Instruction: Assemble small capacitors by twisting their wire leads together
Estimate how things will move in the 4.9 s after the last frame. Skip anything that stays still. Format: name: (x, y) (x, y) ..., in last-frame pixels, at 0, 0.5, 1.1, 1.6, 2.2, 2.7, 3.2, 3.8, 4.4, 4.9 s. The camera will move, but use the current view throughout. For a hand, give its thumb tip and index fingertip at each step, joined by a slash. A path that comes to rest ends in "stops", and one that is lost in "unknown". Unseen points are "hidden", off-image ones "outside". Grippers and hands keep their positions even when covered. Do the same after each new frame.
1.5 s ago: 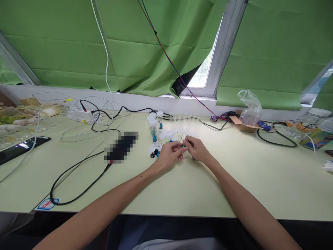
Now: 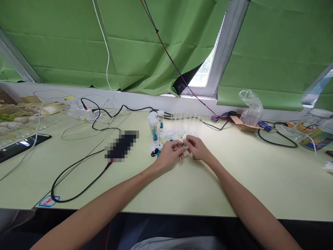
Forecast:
left hand: (189, 146)/(188, 149) (189, 147)/(188, 150) (189, 148)/(188, 149) (188, 145)/(186, 147) (186, 144)/(184, 146) stops
right hand: (184, 141)/(188, 147) (183, 140)/(187, 147) (184, 139)/(189, 147) (191, 131)/(190, 141) (193, 138)/(190, 141) (189, 148)/(188, 149) (192, 147)/(189, 150) (190, 139)/(188, 142) (190, 133)/(185, 130) (190, 129)/(188, 132)

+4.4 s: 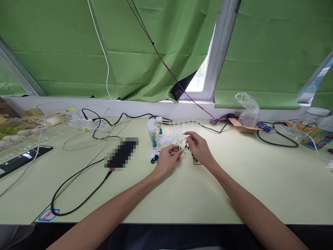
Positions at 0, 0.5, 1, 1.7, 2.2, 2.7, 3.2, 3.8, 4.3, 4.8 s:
right hand: (188, 138)/(184, 136) (188, 135)/(186, 137) (187, 139)/(187, 138) (187, 141)/(188, 139) (187, 142)/(188, 139) (188, 141)/(188, 139) (189, 142)/(188, 139) (189, 142)/(189, 139) (188, 143)/(187, 140) (184, 142)/(183, 143)

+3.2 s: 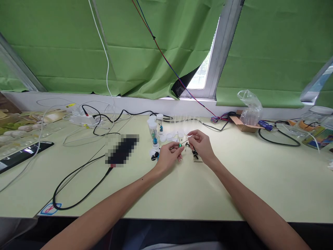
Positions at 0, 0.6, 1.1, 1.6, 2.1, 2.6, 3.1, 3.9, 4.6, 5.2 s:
right hand: (190, 139)/(189, 136) (190, 140)/(190, 137) (189, 140)/(188, 138) (185, 139)/(184, 140) (184, 139)/(184, 141) (185, 137)/(185, 143) (187, 134)/(186, 143) (187, 135)/(182, 141) stops

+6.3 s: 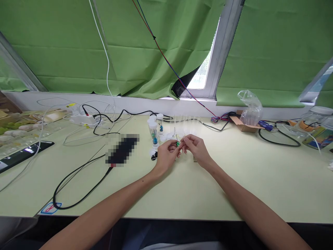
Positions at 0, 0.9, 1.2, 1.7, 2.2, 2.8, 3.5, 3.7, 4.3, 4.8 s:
left hand: (184, 144)/(181, 145) (184, 145)/(182, 146) (184, 144)/(181, 145) (185, 145)/(181, 146) (183, 145)/(181, 145) (178, 148)/(181, 144) (178, 148)/(180, 144) (178, 147)/(180, 143) (183, 144)/(180, 144) (183, 145)/(180, 144)

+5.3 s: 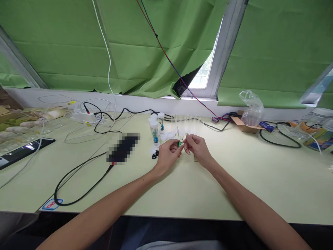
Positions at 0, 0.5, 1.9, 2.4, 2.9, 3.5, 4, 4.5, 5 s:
right hand: (187, 135)/(185, 144) (189, 134)/(182, 142) (182, 142)/(181, 141) (181, 144)/(182, 142) (182, 142)/(185, 146) (188, 135)/(184, 143) (187, 137)/(182, 140) (184, 139)/(179, 139) (182, 143)/(178, 141)

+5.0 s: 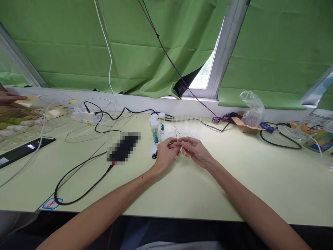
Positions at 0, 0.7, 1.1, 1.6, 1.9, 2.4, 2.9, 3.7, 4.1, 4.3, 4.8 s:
right hand: (183, 143)/(179, 141) (181, 146)/(181, 143) (180, 145)/(183, 144) (185, 138)/(186, 147) (186, 137)/(185, 144) (187, 137)/(182, 141) (186, 139)/(179, 139) (182, 144)/(181, 143) (182, 142)/(183, 145) (183, 140)/(185, 146) (187, 136)/(184, 145)

